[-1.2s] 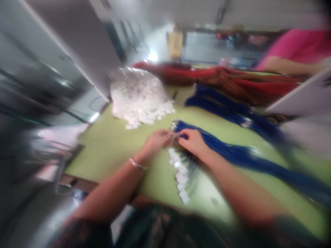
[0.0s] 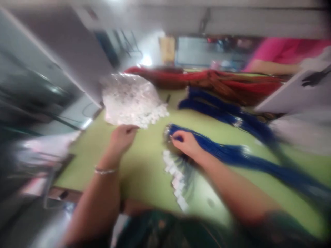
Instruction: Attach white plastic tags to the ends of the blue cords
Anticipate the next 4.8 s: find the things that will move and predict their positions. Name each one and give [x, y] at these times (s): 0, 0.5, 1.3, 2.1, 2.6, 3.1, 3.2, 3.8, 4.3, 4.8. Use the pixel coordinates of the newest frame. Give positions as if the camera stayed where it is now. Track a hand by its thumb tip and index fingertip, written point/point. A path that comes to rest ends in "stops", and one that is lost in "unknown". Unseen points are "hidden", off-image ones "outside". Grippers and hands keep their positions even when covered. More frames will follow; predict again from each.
white plastic tag: hidden [120, 137] [120, 137] [120, 137] [139, 138] [161, 140] [167, 140] [169, 139] [171, 141] [171, 140]

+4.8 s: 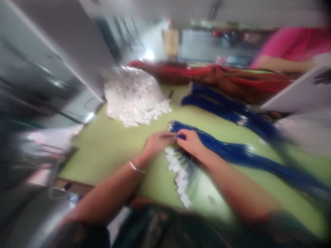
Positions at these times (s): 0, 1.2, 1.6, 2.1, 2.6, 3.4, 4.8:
white plastic tag: hidden [165, 132] [171, 135] [170, 136] [169, 135] [173, 136] hidden
left hand: [174, 139]/[173, 137] [167, 134]/[166, 134] [171, 137]/[171, 137] [170, 133]/[170, 135] [169, 132]/[168, 138] [173, 136]/[172, 138] unknown
right hand: [177, 139]/[177, 140] [176, 136]/[175, 139] [176, 136]/[175, 137] [177, 136]/[178, 139] [177, 138]/[178, 139] [178, 139]/[178, 141] [174, 145]/[170, 143]

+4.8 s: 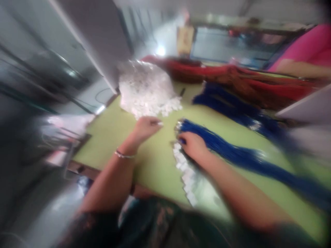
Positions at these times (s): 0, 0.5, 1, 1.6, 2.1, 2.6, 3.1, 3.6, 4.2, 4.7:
bunch of tagged blue cords: [188, 174] [188, 174] [188, 174] [188, 174] [209, 183] [196, 177] stops
white plastic tag: hidden hidden hidden hidden hidden hidden [173, 127] [178, 131] [181, 132] [182, 132]
right hand: [182, 143]/[178, 140] [187, 132]/[186, 133] [184, 138]/[184, 138] [185, 139]/[183, 139] [187, 127]/[188, 133] [187, 131]/[186, 132] [188, 132]/[187, 132] [186, 131]/[186, 134] [186, 135]/[186, 137] [186, 135]/[187, 138]

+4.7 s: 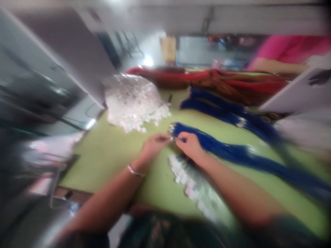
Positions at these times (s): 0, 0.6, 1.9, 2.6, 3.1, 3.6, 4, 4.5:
white plastic tag: [156, 123] [156, 123] [168, 137] [170, 141] [173, 143] [174, 147] hidden hidden
white plastic tag: [143, 130] [143, 130] [143, 130] [143, 130] [143, 130] [143, 130] [144, 130] [166, 139]
left hand: [171, 141]/[170, 139] [173, 143]/[172, 141] [168, 137]/[168, 136] [171, 135]/[170, 142] [174, 140]/[172, 142] [177, 147]/[176, 149] [150, 130]/[150, 131] [165, 140]/[164, 140]

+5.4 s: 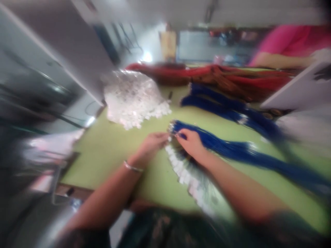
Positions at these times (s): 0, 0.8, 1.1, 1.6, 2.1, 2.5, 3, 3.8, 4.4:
white plastic tag: [170, 138] [171, 139] [171, 139] [173, 138] [177, 161] hidden hidden hidden hidden
white plastic tag: hidden hidden hidden hidden hidden hidden [165, 137] [174, 140] [175, 145]
left hand: [171, 136]/[171, 138] [171, 133]/[168, 141] [172, 137]/[171, 141] [173, 137]/[172, 140] [178, 160]/[179, 161] [141, 124]/[139, 124] [166, 135]/[166, 135] [174, 141]/[172, 140] [176, 148]/[175, 148]
right hand: [178, 136]/[176, 137] [178, 144]/[176, 145] [177, 143]/[177, 144] [179, 140]/[178, 143] [176, 138]/[177, 138] [176, 140]/[177, 142] [176, 140]/[176, 142] [178, 143]/[178, 145] [177, 137]/[180, 142]

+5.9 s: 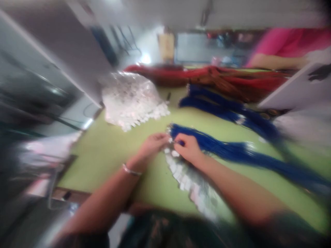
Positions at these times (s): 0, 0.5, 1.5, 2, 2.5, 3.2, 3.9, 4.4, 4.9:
white plastic tag: hidden hidden hidden hidden [163, 127] [170, 140] [173, 141] [175, 155] hidden
white plastic tag: hidden hidden hidden hidden hidden [148, 138] [148, 138] [148, 138] [160, 136]
left hand: [170, 139]/[170, 139] [171, 140]/[170, 140] [144, 113]/[143, 111] [149, 126]/[148, 124] [162, 130]/[164, 128] [170, 137]/[169, 140] [172, 139]/[170, 142] [174, 151]/[173, 155] [162, 135]/[161, 137]
right hand: [176, 145]/[175, 146] [176, 145]/[175, 147] [176, 140]/[173, 138] [174, 143]/[174, 144] [176, 141]/[176, 143] [177, 143]/[177, 145] [176, 143]/[177, 146] [175, 138]/[179, 143] [177, 141]/[178, 144]

